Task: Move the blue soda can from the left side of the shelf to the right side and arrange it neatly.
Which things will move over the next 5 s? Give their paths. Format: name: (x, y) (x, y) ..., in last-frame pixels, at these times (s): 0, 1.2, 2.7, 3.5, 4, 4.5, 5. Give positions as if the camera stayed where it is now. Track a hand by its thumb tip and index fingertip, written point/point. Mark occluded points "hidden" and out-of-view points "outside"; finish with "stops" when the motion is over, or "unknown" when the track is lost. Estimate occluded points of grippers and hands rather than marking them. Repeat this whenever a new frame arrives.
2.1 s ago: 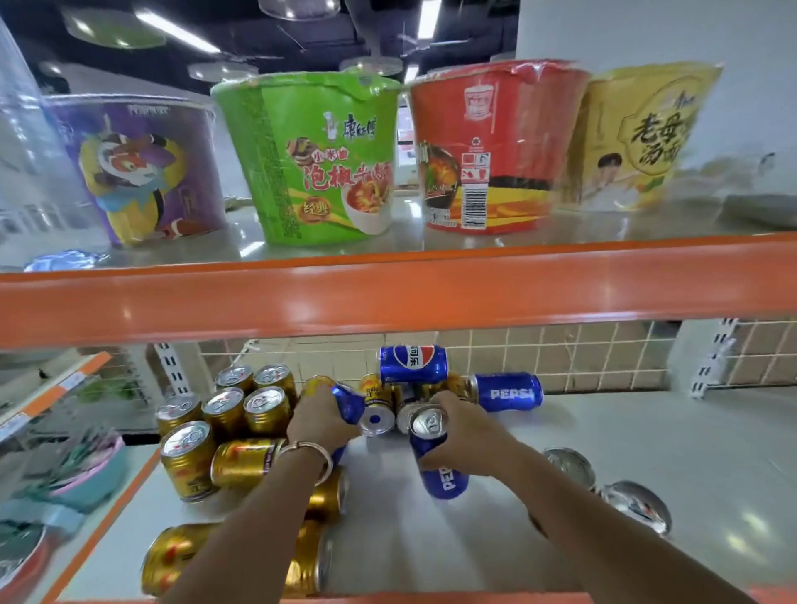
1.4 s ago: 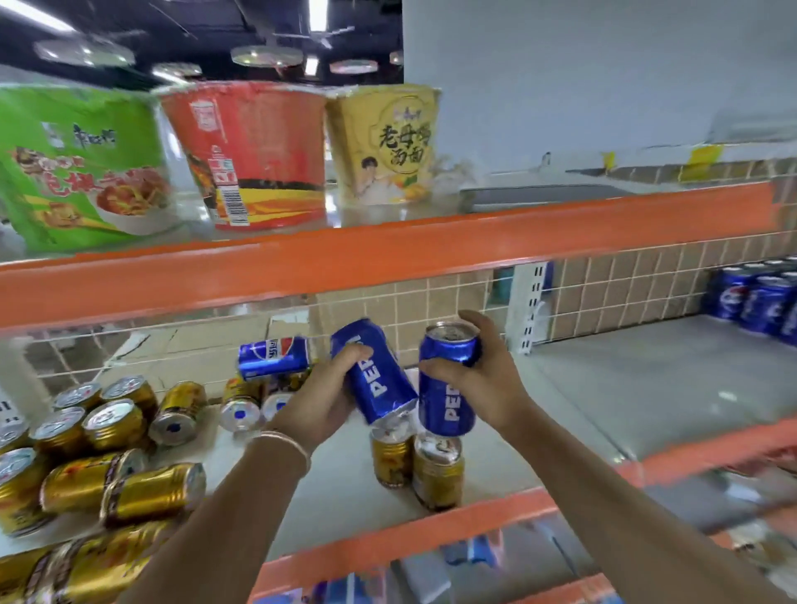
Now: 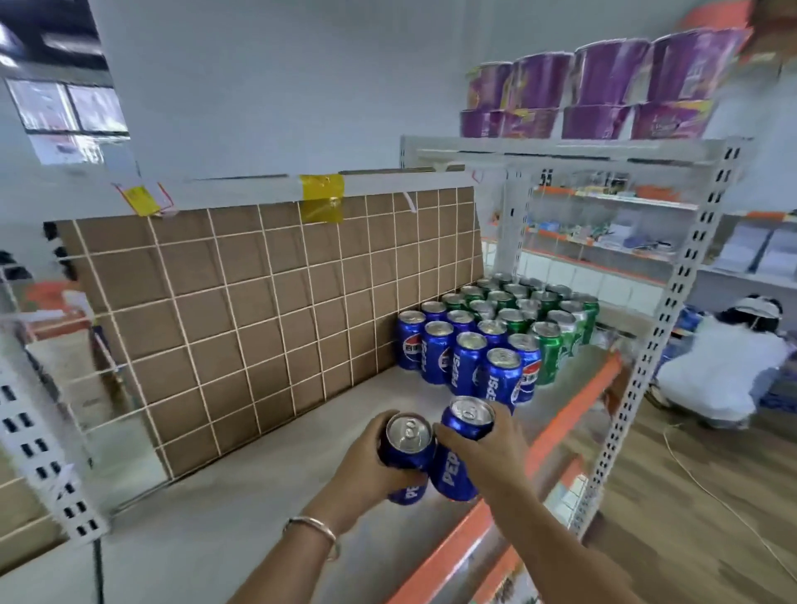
blue Pepsi can: (406, 457) (368, 410) (351, 370) (355, 363) stops
blue Pepsi can: (461, 448) (402, 391) (381, 360) (386, 348) stops
left hand: (425, 481)/(414, 423) (394, 388)/(362, 360) (378, 364)/(346, 334) (358, 436)/(341, 429) outside unknown
right hand: (428, 429)/(465, 409) (406, 377)/(383, 345) (400, 341)/(372, 316) (365, 393)/(337, 391) outside outside outside

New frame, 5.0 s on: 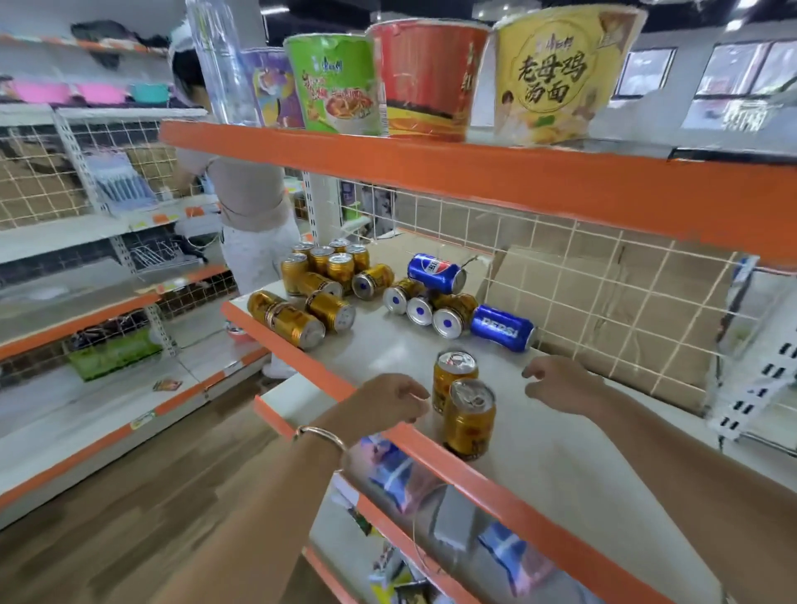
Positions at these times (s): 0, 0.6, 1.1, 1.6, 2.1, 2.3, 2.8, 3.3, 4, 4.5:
blue Pepsi can: (436, 273) (436, 273) (443, 273) (444, 277) (428, 284) (444, 288) (538, 344) outside outside outside
blue Pepsi can: (502, 328) (502, 328) (508, 334) (514, 355) (517, 343) (545, 358) (682, 517) outside outside outside
left hand: (424, 403)/(428, 397) (401, 304)/(407, 297) (425, 264)/(438, 244) (430, 286)/(431, 259) (433, 275)/(429, 273) (444, 267)/(455, 282) (548, 332)/(563, 342) outside outside outside
right hand: (525, 386)/(520, 374) (486, 329)/(496, 313) (498, 348)/(510, 323) (506, 376)/(519, 338) (500, 330)/(525, 339) (527, 340)/(555, 353) (670, 455)/(727, 511) outside unknown

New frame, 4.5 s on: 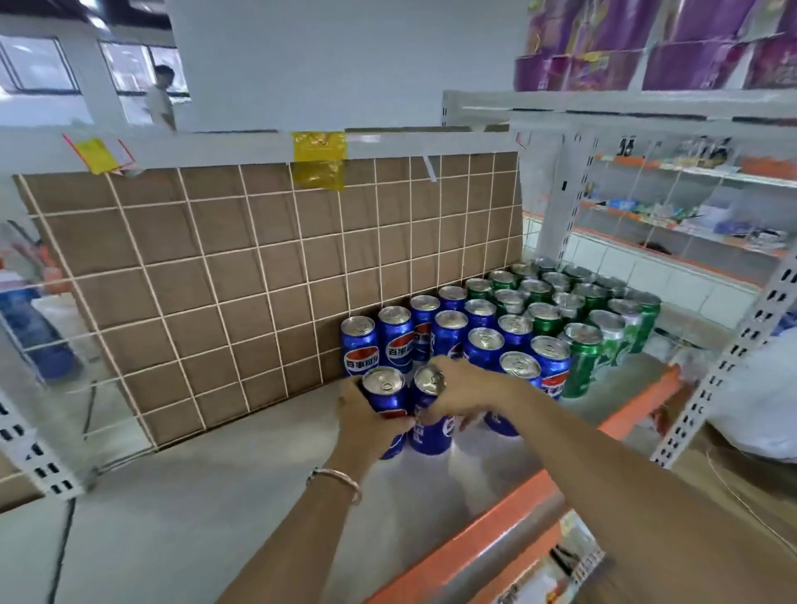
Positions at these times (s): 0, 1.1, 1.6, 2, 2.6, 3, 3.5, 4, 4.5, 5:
blue Pepsi can: (360, 347) (360, 347) (353, 352) (354, 356) (471, 418) (473, 407) (469, 420) (460, 429) (470, 422) (478, 397)
blue Pepsi can: (385, 411) (439, 378) (446, 381) (446, 379) (446, 370) stops
blue Pepsi can: (432, 411) (416, 353) stops
left hand: (416, 421)/(372, 381) (471, 397)/(418, 368) (365, 365)/(342, 350) (377, 346)/(348, 321) (498, 417)/(471, 358) (520, 416)/(452, 350) (382, 365)/(359, 360) (378, 339)/(371, 344) (410, 352)/(405, 353) (350, 536)/(321, 513)
right hand: (421, 419)/(425, 375) (452, 378)/(422, 350) (454, 370)/(427, 332) (452, 369)/(432, 331) (463, 364)/(436, 331) (490, 389)/(455, 345) (451, 397)/(446, 335) (443, 427)/(439, 373) (447, 395)/(437, 342) (339, 530)/(312, 510)

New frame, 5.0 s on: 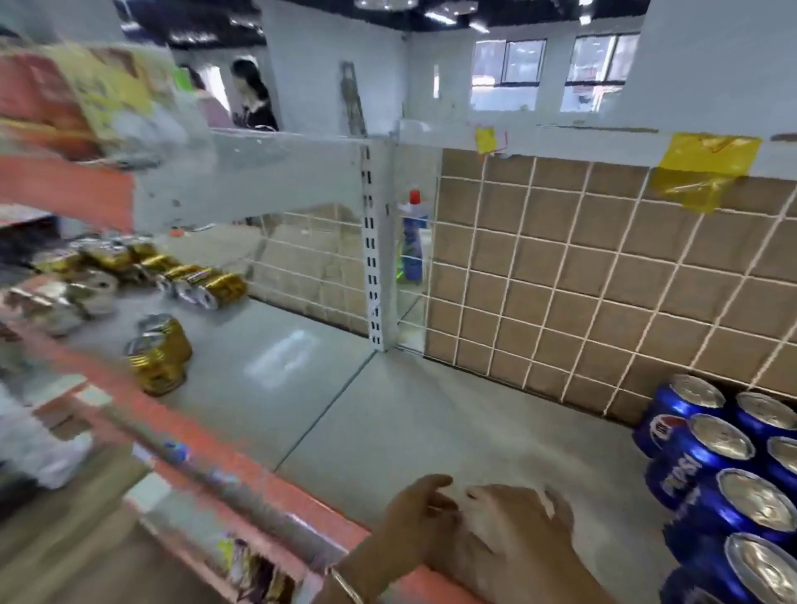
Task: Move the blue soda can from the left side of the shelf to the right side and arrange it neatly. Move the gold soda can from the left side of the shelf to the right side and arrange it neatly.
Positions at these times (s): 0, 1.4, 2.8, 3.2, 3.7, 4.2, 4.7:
gold soda can: (166, 339) (166, 339) (168, 349) (206, 377) (323, 488) (419, 492) (483, 437)
gold soda can: (154, 364) (78, 369) (140, 356) (185, 399) (305, 575) (448, 542) (530, 448)
left hand: (459, 526)/(455, 487) (63, 386)/(80, 366) (134, 358)/(151, 325) (165, 389)/(185, 353) (283, 524)/(308, 458) (407, 530)/(419, 460) (490, 464)/(491, 416)
right hand: (451, 509)/(449, 476) (73, 369)/(131, 327) (136, 370)/(162, 342) (176, 393)/(215, 383) (280, 530)/(376, 519) (432, 518)/(498, 489) (534, 454)/(553, 417)

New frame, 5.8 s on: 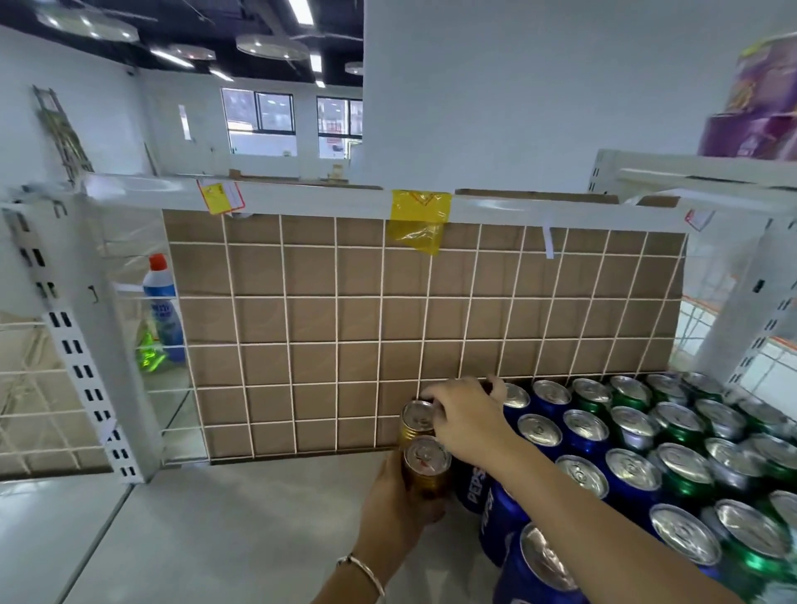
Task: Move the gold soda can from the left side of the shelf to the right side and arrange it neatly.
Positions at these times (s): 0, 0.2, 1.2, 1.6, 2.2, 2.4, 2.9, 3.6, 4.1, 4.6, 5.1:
gold soda can: (426, 469) (438, 464) hidden hidden hidden hidden hidden hidden hidden hidden (444, 464)
left hand: (452, 512)/(416, 454) (460, 498)/(414, 443) outside unknown
right hand: (436, 405)/(418, 388) (441, 427)/(422, 411) outside outside outside outside outside outside outside outside unknown

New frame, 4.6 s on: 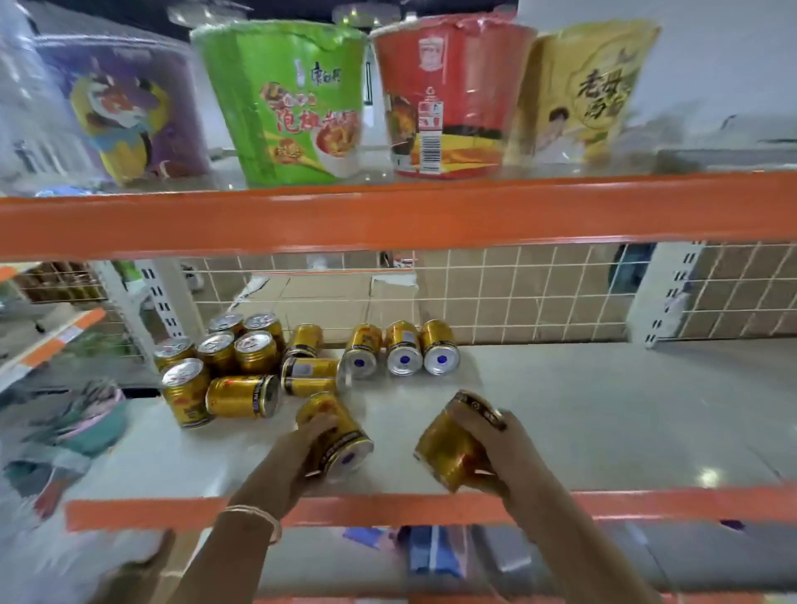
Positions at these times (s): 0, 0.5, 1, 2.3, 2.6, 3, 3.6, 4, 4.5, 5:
gold soda can: (334, 435) (776, 540) outside outside outside outside outside outside hidden hidden
gold soda can: (458, 440) outside outside outside outside outside outside outside hidden hidden
left hand: (342, 416)/(344, 425) outside/(783, 511) outside outside outside outside outside outside outside outside
right hand: (441, 406)/(454, 416) outside/(788, 494) outside outside outside outside outside outside (759, 596)/(710, 585) outside

